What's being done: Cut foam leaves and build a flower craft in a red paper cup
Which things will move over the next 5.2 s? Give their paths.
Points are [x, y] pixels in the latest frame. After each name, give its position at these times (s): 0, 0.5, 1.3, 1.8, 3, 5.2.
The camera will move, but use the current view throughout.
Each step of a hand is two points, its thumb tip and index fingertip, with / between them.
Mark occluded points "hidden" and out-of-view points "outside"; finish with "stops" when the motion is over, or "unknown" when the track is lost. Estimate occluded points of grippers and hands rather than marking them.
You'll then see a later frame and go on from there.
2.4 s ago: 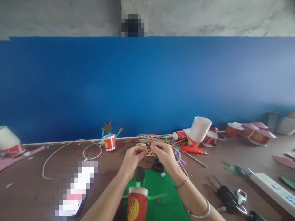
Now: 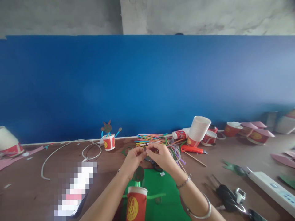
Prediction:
left hand: [151, 151]/[148, 155] [149, 152]/[150, 148] [143, 150]/[145, 154] [145, 150]/[146, 154] [145, 152]/[147, 155] [140, 147]/[140, 152]
right hand: [148, 151]/[146, 152] [150, 148]/[150, 152] [148, 150]/[148, 154] [147, 149]/[149, 156] [150, 152]/[150, 154] [170, 151]/[170, 153]

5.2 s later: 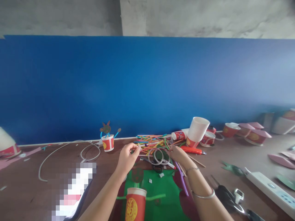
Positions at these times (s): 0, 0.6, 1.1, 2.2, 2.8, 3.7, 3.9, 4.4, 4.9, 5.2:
red paper cup flower craft with green stems: [136, 204] [136, 204] [136, 204] [136, 204] [136, 204] [136, 204] [138, 203] [140, 200] stops
small white glue bottle: hidden hidden [167, 153] [149, 148] [159, 150] [167, 155] stops
thin white tape roll: [155, 157] [144, 161] stops
thin white tape roll: [162, 157] [150, 162] stops
small brown foam petal: [140, 148] [140, 148] [140, 148] [141, 150] [137, 153] [137, 164] [138, 162] [138, 160] [139, 159] [140, 158]
left hand: [139, 148]/[139, 153] [139, 147]/[139, 152] [139, 147]/[139, 152] [139, 151]/[140, 153] [136, 155]/[136, 157] [138, 164]/[137, 164] [139, 163]/[137, 165] [139, 161]/[137, 162] [139, 159]/[137, 160] [139, 159]/[137, 159]
right hand: [169, 152]/[170, 154] [172, 149]/[168, 149] [170, 154]/[168, 154] [155, 148]/[152, 145] [164, 150]/[160, 147] [142, 173]/[143, 177] [143, 171]/[144, 174] [146, 167]/[147, 171] [145, 166]/[146, 169] [146, 166]/[146, 169]

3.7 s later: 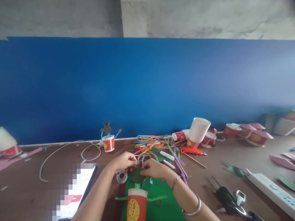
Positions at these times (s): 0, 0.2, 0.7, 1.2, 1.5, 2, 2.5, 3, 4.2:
red paper cup flower craft with green stems: [137, 205] [138, 204] [141, 201] [141, 200] [141, 200] [142, 197] [147, 192] [147, 191] [126, 192]
small brown foam petal: [138, 165] [138, 163] [139, 161] [139, 159] [140, 159] [143, 158] [145, 155] [145, 155] hidden
left hand: [139, 164]/[137, 165] [140, 164]/[137, 165] [140, 162]/[137, 162] [139, 160]/[138, 160] [139, 159]/[138, 160] [144, 159]/[140, 160] [145, 156]/[141, 158] [146, 155]/[142, 158] [130, 158]/[125, 157]
right hand: [142, 174]/[143, 178] [144, 171]/[144, 175] [146, 168]/[147, 172] [146, 166]/[146, 170] [146, 166]/[146, 170] [147, 164]/[148, 167] [147, 161]/[145, 160] [145, 158]/[145, 159] [152, 179]/[148, 181]

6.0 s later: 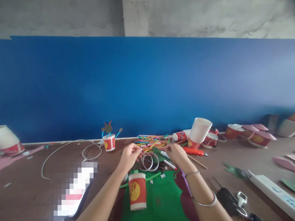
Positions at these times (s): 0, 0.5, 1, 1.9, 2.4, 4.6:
small white glue bottle: [165, 154] [162, 150] [153, 153] [151, 149] [165, 152] hidden
thin white tape roll: [146, 162] [146, 162] [146, 162] [146, 162] [146, 162] [152, 146]
left hand: [142, 148]/[140, 151] [142, 150]/[143, 151] [144, 151]/[145, 152] stops
right hand: [168, 150]/[166, 153] [163, 153]/[163, 154] [152, 155]/[154, 157] [148, 153]/[148, 154] [167, 153]/[165, 152] [150, 151]/[149, 157]

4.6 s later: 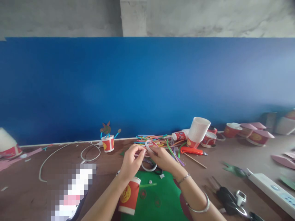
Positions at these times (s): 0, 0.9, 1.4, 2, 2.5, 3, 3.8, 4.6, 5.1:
thin white tape roll: [151, 147] [151, 150] [151, 151] [152, 151] [151, 151] [152, 151] [153, 162] stops
small brown foam petal: [145, 150] [145, 153] hidden hidden hidden hidden [146, 151] [142, 148] [138, 149]
left hand: [144, 150]/[145, 153] [143, 153]/[145, 154] [141, 152]/[141, 153] [144, 155]/[146, 153] [144, 156]/[146, 151] [144, 155]/[145, 155] [146, 154]/[146, 156] [141, 145]/[143, 150] [134, 142]/[138, 138]
right hand: [149, 152]/[148, 157] [149, 156]/[148, 159] [150, 156]/[150, 160] [151, 157]/[150, 160] [151, 158]/[149, 160] [150, 156]/[148, 160] [149, 154]/[153, 159] [147, 146]/[145, 150] [148, 147]/[148, 152]

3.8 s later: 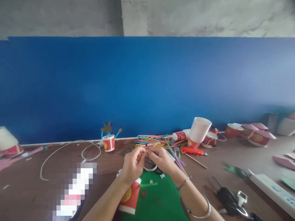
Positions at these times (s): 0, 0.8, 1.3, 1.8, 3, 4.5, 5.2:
small brown foam petal: [147, 150] [143, 148] [139, 149] [139, 150] [147, 152] [146, 151] [147, 149]
left hand: [146, 154]/[146, 156] [141, 144]/[143, 150] [135, 142]/[139, 138] [132, 141]/[140, 140] [145, 152]/[146, 156] [146, 154]/[146, 158] [144, 151]/[145, 154]
right hand: [149, 154]/[154, 159] [147, 146]/[146, 150] [148, 147]/[148, 151] [141, 162]/[139, 153] [149, 156]/[149, 160] [149, 151]/[148, 153] [147, 152]/[148, 159]

